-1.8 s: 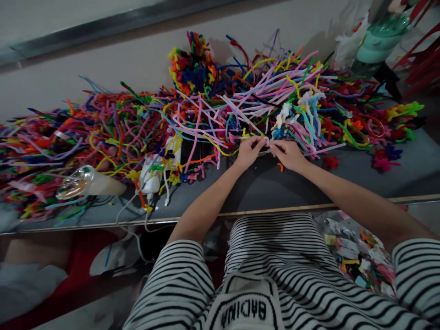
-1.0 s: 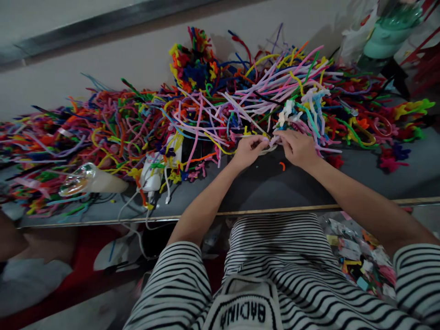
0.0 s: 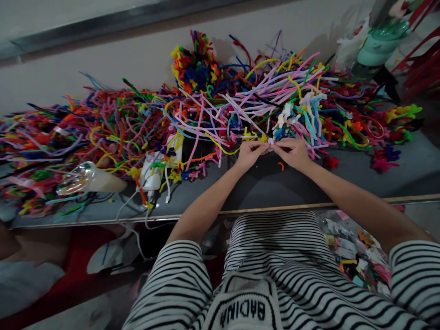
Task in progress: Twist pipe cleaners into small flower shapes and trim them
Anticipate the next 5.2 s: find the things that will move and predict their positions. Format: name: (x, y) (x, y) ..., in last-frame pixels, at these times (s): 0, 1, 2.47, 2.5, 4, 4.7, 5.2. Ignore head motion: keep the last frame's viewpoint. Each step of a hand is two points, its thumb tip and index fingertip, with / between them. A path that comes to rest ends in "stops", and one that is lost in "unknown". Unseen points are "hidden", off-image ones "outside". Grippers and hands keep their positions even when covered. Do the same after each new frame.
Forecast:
lilac pipe cleaner: (271, 143) (271, 155) (273, 143) (273, 143) (273, 149) (260, 138) (249, 135)
left hand: (267, 141)/(268, 147) (267, 156)/(266, 157) (274, 141)/(270, 147) (274, 141)/(270, 147) (274, 147)/(270, 150) (259, 130)/(257, 139) (254, 129)/(254, 136)
right hand: (271, 146)/(270, 151) (270, 156)/(272, 158) (276, 146)/(274, 148) (275, 146)/(274, 148) (274, 152)/(272, 152) (333, 155)/(333, 149) (349, 133)/(350, 128)

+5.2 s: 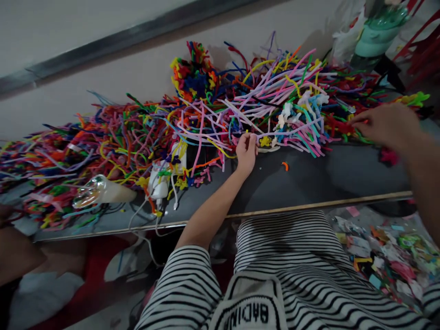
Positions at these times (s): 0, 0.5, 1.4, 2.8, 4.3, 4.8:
lilac pipe cleaner: (250, 138) (268, 145) (268, 141) (262, 143) (271, 144) (270, 143)
left hand: (255, 131)/(255, 139) (268, 139)/(266, 144) (260, 137)/(264, 139) (258, 136)/(261, 140) (271, 146)/(274, 139) (269, 143)/(272, 140)
right hand: (353, 128)/(353, 122) (305, 99)/(300, 90) (281, 139)/(277, 137) (271, 146)/(266, 144) (274, 144)/(270, 145) (269, 146)/(269, 149)

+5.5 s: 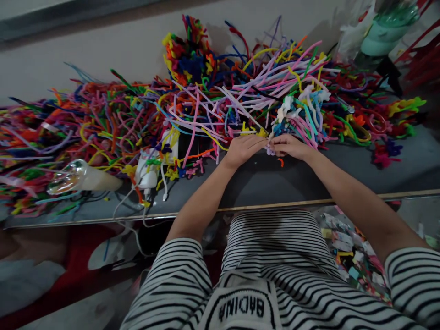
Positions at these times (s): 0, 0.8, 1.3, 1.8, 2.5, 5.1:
lilac pipe cleaner: (270, 148) (271, 149) (271, 144) (270, 140) (272, 140) (263, 135)
gold-handled scissors: (366, 118) (366, 118) (366, 118) (366, 118) (366, 118) (306, 147)
left hand: (261, 145)/(267, 142) (260, 148)/(269, 145) (265, 148)/(263, 149) (266, 138)/(266, 145) (269, 138)/(265, 141) (265, 131)/(264, 135)
right hand: (267, 150)/(272, 153) (269, 150)/(272, 154) (268, 148)/(267, 149) (270, 142)/(268, 141) (270, 140)/(270, 144) (287, 150)/(301, 145)

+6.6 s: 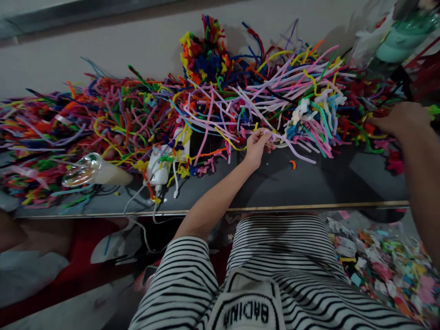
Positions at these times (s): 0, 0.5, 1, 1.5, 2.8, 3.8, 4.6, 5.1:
lilac pipe cleaner: (267, 135) (280, 142) (278, 143) (281, 143) (278, 140) (285, 147) (281, 137) (288, 138)
left hand: (272, 128)/(269, 134) (282, 136)/(278, 143) (280, 140)/(275, 146) (284, 139)/(278, 148) (275, 137)/(276, 139) (288, 151)/(289, 150) (281, 139)/(281, 133) (285, 145)/(288, 138)

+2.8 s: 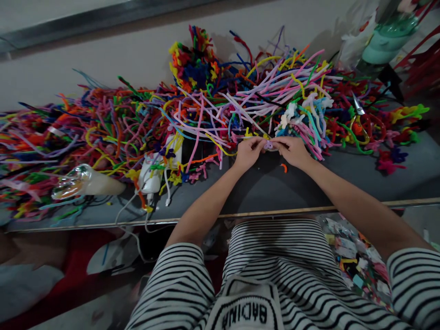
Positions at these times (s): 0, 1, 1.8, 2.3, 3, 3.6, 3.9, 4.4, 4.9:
lilac pipe cleaner: (269, 144) (274, 151) (271, 141) (278, 141) (273, 150) (274, 146) stops
left hand: (266, 141)/(267, 143) (276, 156)/(279, 154) (271, 142)/(271, 136) (274, 149)/(278, 142) (262, 150)/(269, 146) (269, 148)/(266, 153) (270, 145)/(269, 148) (269, 141)/(267, 145) (263, 146)/(271, 142)
right hand: (272, 142)/(268, 144) (274, 143)/(271, 145) (268, 144)/(267, 144) (278, 136)/(281, 143) (270, 150)/(273, 154) (273, 151)/(275, 153) (273, 148)/(274, 150) (269, 146)/(273, 147) (269, 148)/(274, 151)

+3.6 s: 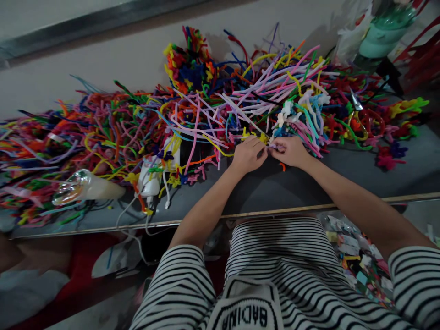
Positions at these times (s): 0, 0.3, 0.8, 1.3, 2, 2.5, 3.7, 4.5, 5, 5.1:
left hand: (266, 148)/(263, 152) (267, 144)/(267, 147) (266, 140)/(265, 144) (261, 146)/(269, 141) (268, 142)/(266, 147) (266, 140)/(264, 147) (263, 138)/(263, 137) (273, 150)/(274, 145) (273, 155)/(275, 150) (274, 155)/(273, 146)
right hand: (270, 150)/(272, 152) (270, 147)/(272, 149) (266, 145)/(270, 146) (266, 147)/(271, 150) (268, 147)/(271, 149) (266, 145)/(269, 148) (264, 144)/(269, 151) (278, 134)/(274, 132) (273, 139)/(272, 142) (273, 140)/(272, 143)

